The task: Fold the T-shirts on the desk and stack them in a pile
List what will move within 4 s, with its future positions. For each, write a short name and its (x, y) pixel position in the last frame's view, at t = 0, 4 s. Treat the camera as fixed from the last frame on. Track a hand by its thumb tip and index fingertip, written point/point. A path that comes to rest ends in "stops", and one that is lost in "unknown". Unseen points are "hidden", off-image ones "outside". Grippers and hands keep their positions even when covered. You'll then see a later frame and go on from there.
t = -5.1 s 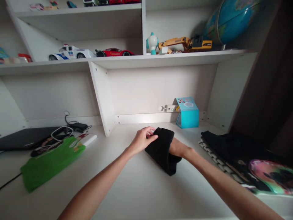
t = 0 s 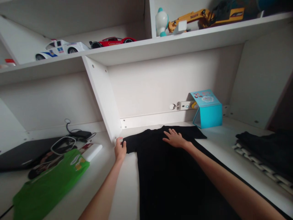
black T-shirt with white lettering: (176, 177) (192, 175)
left hand: (124, 142)/(123, 139) (163, 140)/(160, 135)
right hand: (165, 141)/(166, 133) (189, 126)/(191, 126)

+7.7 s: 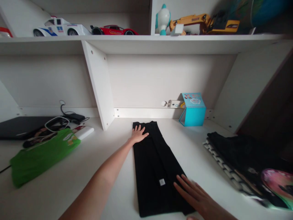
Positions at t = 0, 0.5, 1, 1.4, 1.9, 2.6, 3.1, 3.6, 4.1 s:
black T-shirt with white lettering: (155, 166) (154, 172) (155, 176) (153, 155) (152, 155) (161, 157) (163, 160) (158, 169) (173, 181)
left hand: (148, 133)/(144, 127) outside/(155, 195) (133, 188)/(141, 185) (143, 135)/(143, 135) (141, 136)/(141, 134) (141, 148)/(151, 142) (142, 158)/(142, 155) (143, 164)/(146, 153) (154, 172)/(155, 157)

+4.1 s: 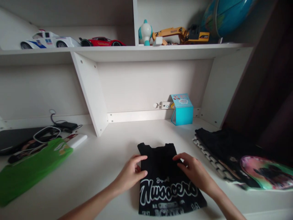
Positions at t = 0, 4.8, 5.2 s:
black T-shirt with white lettering: (165, 178) (231, 145) (231, 145)
green T-shirt with beer mug print: (33, 168) (135, 155) (136, 164)
left hand: (147, 172)/(148, 157) (126, 151)/(129, 149) (109, 151)/(112, 154)
right hand: (180, 163)/(174, 158) (128, 168)/(119, 164) (155, 167)/(151, 175)

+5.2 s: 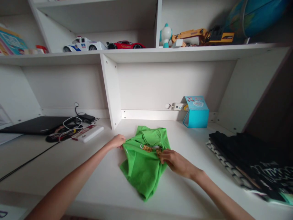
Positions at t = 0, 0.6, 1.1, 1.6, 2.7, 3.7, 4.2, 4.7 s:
green T-shirt with beer mug print: (146, 159) (147, 160) (154, 157) (157, 161) stops
left hand: (123, 142)/(125, 144) (136, 135)/(137, 137) (135, 152)/(138, 148) (126, 176)/(135, 175) (141, 134)/(138, 129) (140, 134)/(137, 128) unknown
right hand: (166, 160)/(163, 167) (160, 140)/(162, 141) (165, 147)/(163, 140) (184, 163)/(175, 154) unknown

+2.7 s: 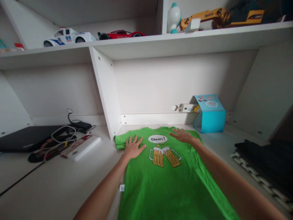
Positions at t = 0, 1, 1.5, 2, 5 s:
green T-shirt with beer mug print: (167, 174) (167, 174) (167, 174) (167, 174) (174, 172)

